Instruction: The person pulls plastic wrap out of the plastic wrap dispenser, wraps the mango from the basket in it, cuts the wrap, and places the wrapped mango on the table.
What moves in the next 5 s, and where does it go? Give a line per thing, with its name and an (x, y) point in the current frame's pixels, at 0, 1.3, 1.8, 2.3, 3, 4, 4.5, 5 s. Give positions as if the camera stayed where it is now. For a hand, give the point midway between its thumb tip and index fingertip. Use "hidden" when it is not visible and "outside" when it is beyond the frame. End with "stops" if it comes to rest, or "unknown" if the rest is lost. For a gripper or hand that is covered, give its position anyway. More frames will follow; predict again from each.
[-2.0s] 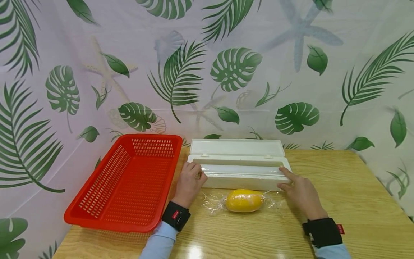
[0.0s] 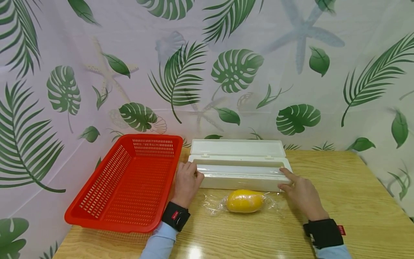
left hand: (204, 169) (200, 168) (204, 168) (241, 195) (239, 195) (239, 187) (238, 189) (238, 192)
right hand: (281, 173) (280, 173) (281, 173) (280, 173) (279, 175) (249, 193) stops

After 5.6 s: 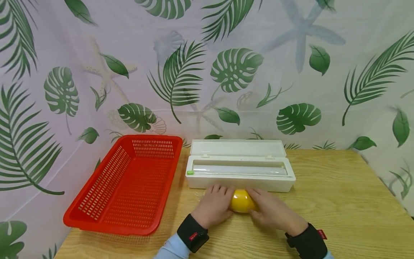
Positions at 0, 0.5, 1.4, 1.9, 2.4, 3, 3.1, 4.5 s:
yellow mango: (241, 201) (241, 201) (244, 193) (242, 197) (238, 202) (237, 212) (238, 214) (236, 207)
clear plastic wrap sheet: (241, 201) (241, 201) (244, 193) (242, 197) (238, 202) (237, 212) (238, 214) (236, 207)
left hand: (237, 193) (235, 191) (250, 183) (246, 178) (246, 184) (246, 194) (246, 196) (246, 192)
right hand: (250, 194) (250, 195) (247, 189) (241, 192) (238, 196) (235, 209) (234, 212) (234, 202)

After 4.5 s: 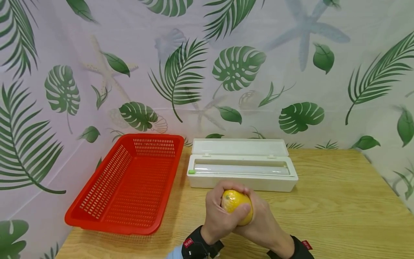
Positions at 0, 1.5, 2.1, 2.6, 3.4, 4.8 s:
yellow mango: (237, 206) (244, 202) (239, 198) (243, 198) (246, 199) (239, 198)
clear plastic wrap sheet: (237, 206) (245, 202) (240, 198) (243, 198) (246, 199) (239, 198)
right hand: (236, 202) (251, 190) (244, 188) (250, 185) (250, 186) (244, 186)

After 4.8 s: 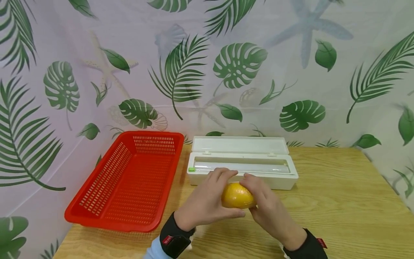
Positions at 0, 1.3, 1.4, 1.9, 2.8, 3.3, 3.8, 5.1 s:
yellow mango: (239, 196) (246, 205) (246, 204) (243, 199) (244, 201) (243, 197) (243, 186) (242, 204)
clear plastic wrap sheet: (239, 196) (246, 205) (246, 204) (243, 199) (244, 201) (243, 197) (246, 186) (242, 204)
left hand: (246, 188) (247, 197) (247, 196) (253, 193) (252, 199) (252, 191) (247, 183) (238, 199)
right hand: (245, 184) (250, 195) (250, 196) (249, 190) (251, 193) (247, 189) (252, 180) (249, 200)

